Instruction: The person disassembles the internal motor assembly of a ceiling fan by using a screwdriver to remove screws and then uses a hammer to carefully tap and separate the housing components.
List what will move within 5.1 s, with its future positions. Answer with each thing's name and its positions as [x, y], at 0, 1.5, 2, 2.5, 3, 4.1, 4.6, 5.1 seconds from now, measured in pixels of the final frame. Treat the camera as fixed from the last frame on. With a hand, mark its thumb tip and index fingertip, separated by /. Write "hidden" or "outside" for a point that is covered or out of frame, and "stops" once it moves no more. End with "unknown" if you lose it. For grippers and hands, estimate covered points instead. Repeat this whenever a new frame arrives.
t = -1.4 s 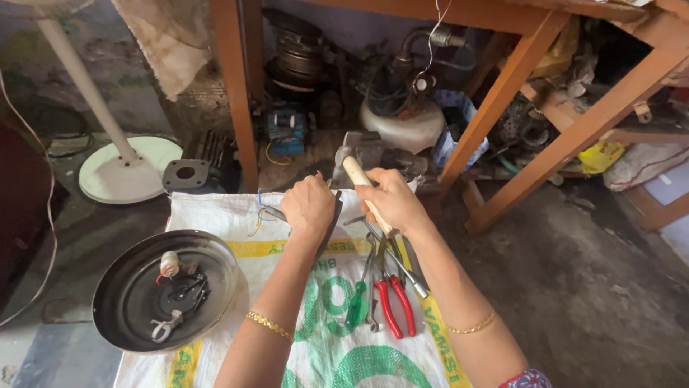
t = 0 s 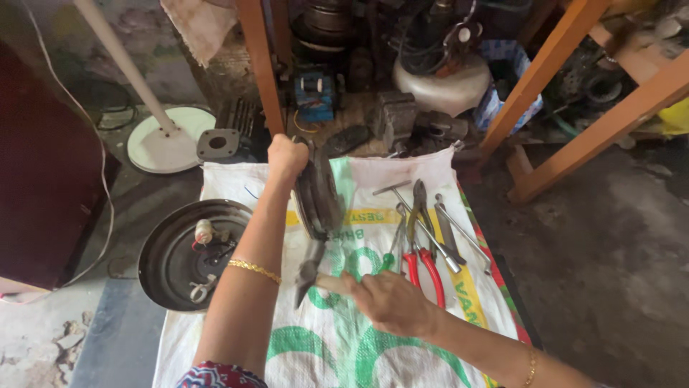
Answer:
wooden-handled hammer: [342, 285] [348, 271] [343, 274] [344, 285] [346, 290] [362, 240] [356, 264] [356, 264]
left hand: [298, 142]/[287, 141] [306, 139]/[291, 141] [295, 142]/[285, 144] [302, 140]/[291, 143] [306, 139]/[294, 140] [327, 154]/[325, 148] [329, 166]/[331, 157] [318, 159]/[319, 148]
right hand: [363, 296]/[346, 271] [359, 287]/[348, 261] [366, 290]/[349, 264] [373, 299]/[353, 274] [368, 298]/[351, 273] [349, 251]/[368, 244] [316, 201]/[344, 165] [373, 200]/[382, 184]

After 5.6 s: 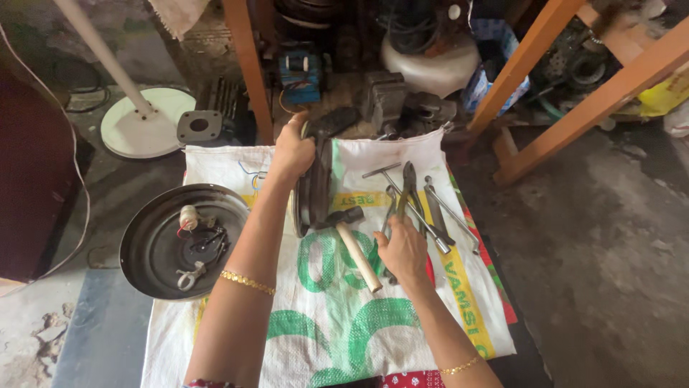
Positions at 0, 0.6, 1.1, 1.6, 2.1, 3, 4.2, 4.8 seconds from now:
round fan motor assembly: [312, 183] [314, 185] [317, 184] [317, 184] [318, 187] [323, 186] [324, 183] [325, 177]
green-handled screwdriver: [383, 242] [371, 254] [364, 268] [375, 275] [352, 274] [369, 275] [340, 265] [336, 251]
left hand: [307, 140]/[300, 110] [291, 141]/[277, 117] [292, 141]/[278, 118] [293, 139]/[277, 117] [294, 143]/[273, 122] [298, 135]/[273, 115] [305, 131]/[280, 115] [308, 126]/[287, 113]
right hand: [376, 235]/[390, 225] [364, 246]/[374, 228] [354, 264]/[349, 241] [356, 251]/[344, 238] [335, 251]/[332, 230] [352, 248]/[347, 230] [338, 241]/[336, 226] [335, 237]/[335, 222]

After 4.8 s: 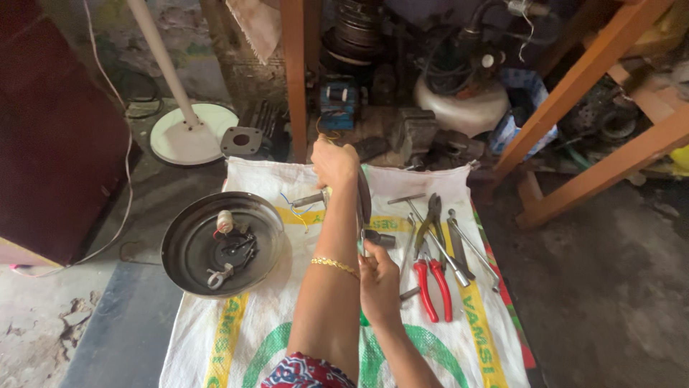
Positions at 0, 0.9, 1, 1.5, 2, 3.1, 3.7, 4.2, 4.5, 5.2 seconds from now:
wooden-handled hammer: [365, 264] [365, 264] [365, 264] [365, 264] [365, 264] [367, 268] [397, 273] [407, 235] [388, 247] [384, 263]
round fan motor assembly: [354, 198] [350, 201] [346, 201] [346, 203] [341, 203] [348, 201] [345, 199] [345, 196] [342, 199] [337, 198]
green-handled screwdriver: [364, 269] [396, 276] stops
left hand: [344, 150]/[326, 136] [368, 162]/[353, 142] [368, 161]/[353, 141] [359, 165]/[355, 141] [350, 167]/[349, 142] [357, 164]/[364, 140] [341, 149]/[336, 133] [338, 147]/[329, 131] stops
right hand: [361, 256]/[361, 243] [365, 188]/[379, 162] [363, 188]/[369, 163] [350, 194]/[373, 159] [346, 192]/[366, 161] [341, 265]/[375, 237] [384, 267]/[389, 262] [397, 236]/[399, 224] [384, 249]/[379, 242] [373, 263]/[371, 255]

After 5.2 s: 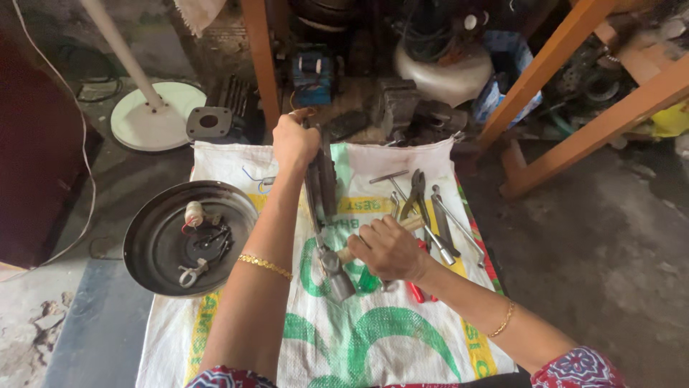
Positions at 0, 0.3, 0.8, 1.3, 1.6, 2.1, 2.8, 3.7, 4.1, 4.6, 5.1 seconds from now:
wooden-handled hammer: [368, 248] [372, 237] [380, 232] [379, 226] [371, 258] [375, 252] [385, 227] [383, 223] [383, 224] [383, 219] [397, 222]
left hand: [315, 126]/[307, 111] [309, 130]/[300, 111] [314, 131]/[304, 113] [317, 130]/[309, 109] [318, 130]/[307, 112] [319, 130]/[306, 115] [330, 130]/[323, 114] [327, 134]/[319, 114] [325, 132]/[319, 111] [326, 129]/[317, 112] [317, 130]/[313, 110]
right hand: [357, 247]/[356, 239] [362, 242]/[360, 230] [357, 239]/[368, 227] [364, 228]/[366, 223] [351, 265]/[360, 256] [354, 259]/[362, 252] [365, 233]/[370, 230] [360, 232]/[367, 227] [357, 237]/[371, 234] [359, 229]/[368, 225] [388, 225]/[384, 218]

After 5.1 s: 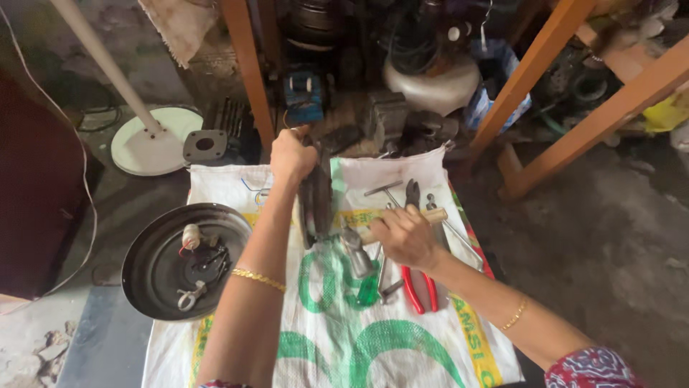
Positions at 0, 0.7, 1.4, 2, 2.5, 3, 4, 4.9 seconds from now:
wooden-handled hammer: [390, 228] [403, 161] [385, 149] [385, 147] [385, 141] [414, 186] [381, 216] [384, 225]
round fan motor assembly: [314, 196] [318, 202] [318, 200] [319, 202] [314, 203] [322, 201] [339, 194] [308, 203]
left hand: [308, 143]/[304, 123] [330, 173]/[324, 165] [329, 171]/[322, 162] [328, 170]/[322, 160] [326, 173]/[318, 165] [328, 167]/[327, 158] [324, 184]/[316, 184] [311, 160]/[301, 169]
right hand: [383, 232]/[378, 225] [392, 164]/[399, 148] [372, 153]/[377, 140] [369, 150]/[379, 137] [371, 143]/[377, 133] [400, 182]/[409, 172] [372, 137]/[357, 146] [358, 235]/[372, 212]

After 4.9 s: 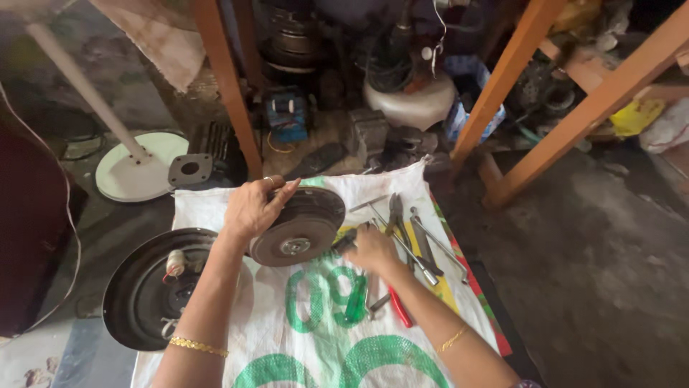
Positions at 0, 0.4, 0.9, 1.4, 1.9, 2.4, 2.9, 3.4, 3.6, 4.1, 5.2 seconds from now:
wooden-handled hammer: [374, 244] [385, 244] [399, 214] [381, 213] [378, 212] [384, 210] [384, 201] [389, 202] [381, 221] [367, 258] [358, 245]
left hand: [298, 183]/[289, 191] [299, 181]/[289, 190] [310, 185]/[290, 185] [307, 180]/[289, 182] [311, 182]/[291, 185] [313, 183]/[293, 188] [316, 186]/[294, 194] [316, 186]/[295, 192] [316, 185]/[295, 192] [301, 187]/[310, 182] [297, 167]/[306, 172]
right hand: [348, 254]/[361, 230] [371, 236]/[375, 231] [379, 186]/[381, 204] [362, 198]/[372, 197] [359, 201]/[370, 203] [370, 199]/[377, 195] [369, 188]/[380, 188] [375, 192]/[384, 190] [369, 213]/[374, 207] [350, 227]/[359, 229] [296, 215]/[321, 175]

